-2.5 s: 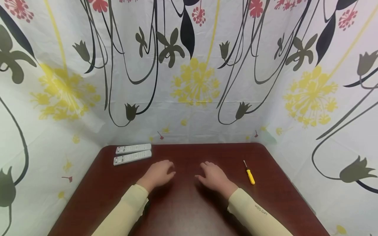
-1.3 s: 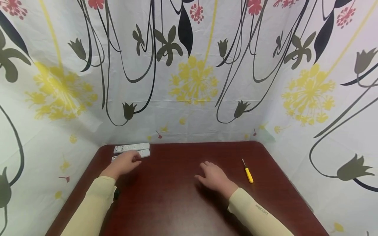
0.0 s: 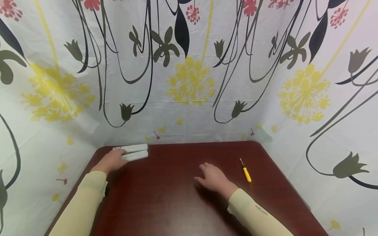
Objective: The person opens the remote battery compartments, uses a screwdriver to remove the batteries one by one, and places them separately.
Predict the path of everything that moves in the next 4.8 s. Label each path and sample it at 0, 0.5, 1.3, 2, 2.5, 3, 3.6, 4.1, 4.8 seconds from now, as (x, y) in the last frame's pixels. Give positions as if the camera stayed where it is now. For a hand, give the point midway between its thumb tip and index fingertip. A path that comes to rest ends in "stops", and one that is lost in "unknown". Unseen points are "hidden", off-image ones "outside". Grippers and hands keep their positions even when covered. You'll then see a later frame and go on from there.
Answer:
white remote control: (129, 157) (129, 157) (129, 157) (130, 156) (130, 158) (132, 156) (136, 156) (144, 155) (157, 157)
left hand: (129, 157) (129, 158) (132, 159) (131, 158) (133, 160) (134, 158) (137, 157) (147, 156) (161, 158)

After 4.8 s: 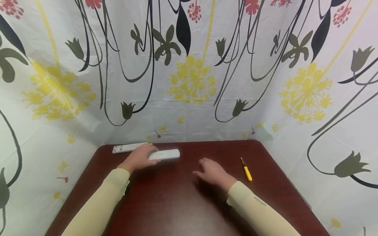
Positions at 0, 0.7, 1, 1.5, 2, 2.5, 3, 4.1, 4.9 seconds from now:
white remote control: (158, 155) (168, 156) (171, 157) (174, 158) (175, 158) stops
left hand: (162, 157) (171, 159) (175, 159) (179, 160) (180, 160) (182, 160) stops
right hand: (200, 170) (194, 161) (190, 159) (187, 158) (186, 159) (184, 159) (185, 160) (186, 160) (188, 160)

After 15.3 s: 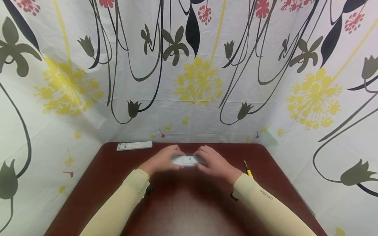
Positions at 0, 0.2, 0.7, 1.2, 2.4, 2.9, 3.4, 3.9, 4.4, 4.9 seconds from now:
white battery cover: (197, 160) (196, 160) (196, 160) (197, 160) (202, 153) (210, 148) (216, 144) (222, 140) (225, 138) (226, 140)
right hand: (197, 161) (197, 161) (197, 162) (197, 162) (204, 154) (214, 150) (221, 146) (227, 143) (231, 141) (232, 143)

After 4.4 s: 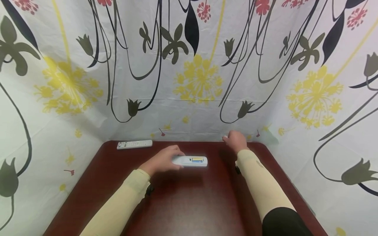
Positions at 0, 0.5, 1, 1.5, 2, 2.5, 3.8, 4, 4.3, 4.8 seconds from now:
white battery cover: (225, 137) (226, 139) (226, 142) (226, 144) (226, 145) hidden (227, 148) stops
right hand: (231, 140) (232, 142) (230, 147) (230, 149) (230, 149) (225, 147) (202, 159) (200, 160) stops

